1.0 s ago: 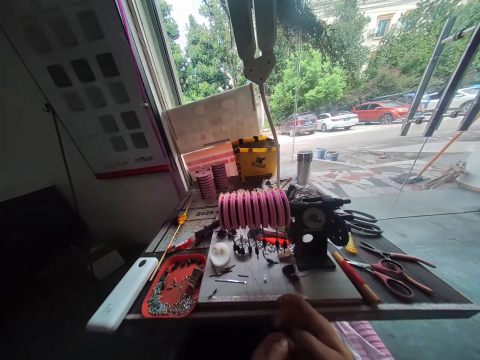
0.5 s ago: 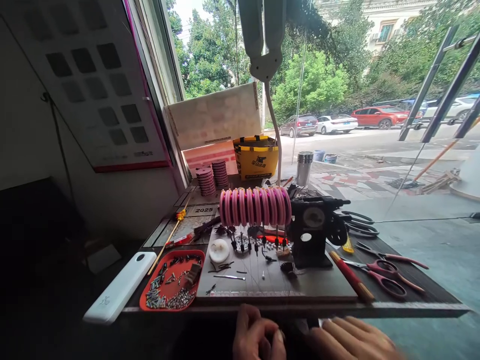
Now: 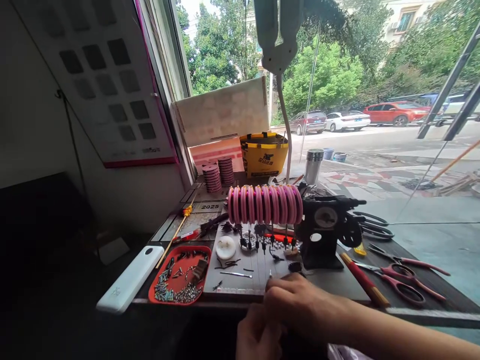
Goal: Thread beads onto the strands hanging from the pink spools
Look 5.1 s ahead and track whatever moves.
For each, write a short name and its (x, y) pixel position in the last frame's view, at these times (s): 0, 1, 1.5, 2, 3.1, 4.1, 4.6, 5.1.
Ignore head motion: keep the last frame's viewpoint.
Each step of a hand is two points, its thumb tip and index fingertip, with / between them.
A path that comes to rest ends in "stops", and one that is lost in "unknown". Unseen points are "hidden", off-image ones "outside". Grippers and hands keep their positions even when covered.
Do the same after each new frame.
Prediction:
thin clear fishing line strand: (265, 288) (268, 288) (272, 300) (287, 311) (275, 298) (276, 288) (284, 307) (270, 297)
right hand: (274, 315)/(272, 320) (260, 275)/(268, 287) (284, 303)/(279, 315) (308, 357)/outside (280, 305)/(286, 311) (279, 274)/(285, 280) (301, 353)/(297, 358) (272, 289)/(276, 295)

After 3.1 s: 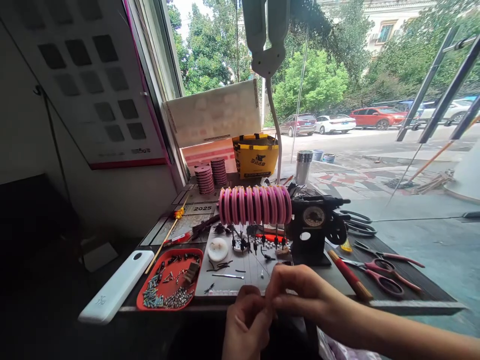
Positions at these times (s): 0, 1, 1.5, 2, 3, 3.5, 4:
thin clear fishing line strand: (265, 298) (266, 288) (274, 307) (261, 297) (257, 297) (273, 307) (263, 302)
left hand: (275, 303)/(278, 321) (265, 305)/(281, 307) (276, 319)/(272, 322) (266, 315)/(282, 317) unknown
right hand: (269, 305)/(275, 311) (268, 275)/(275, 280) (290, 352)/(286, 357) (262, 290)/(266, 296) (258, 286)/(262, 294) (278, 357)/outside (263, 311)/(261, 304)

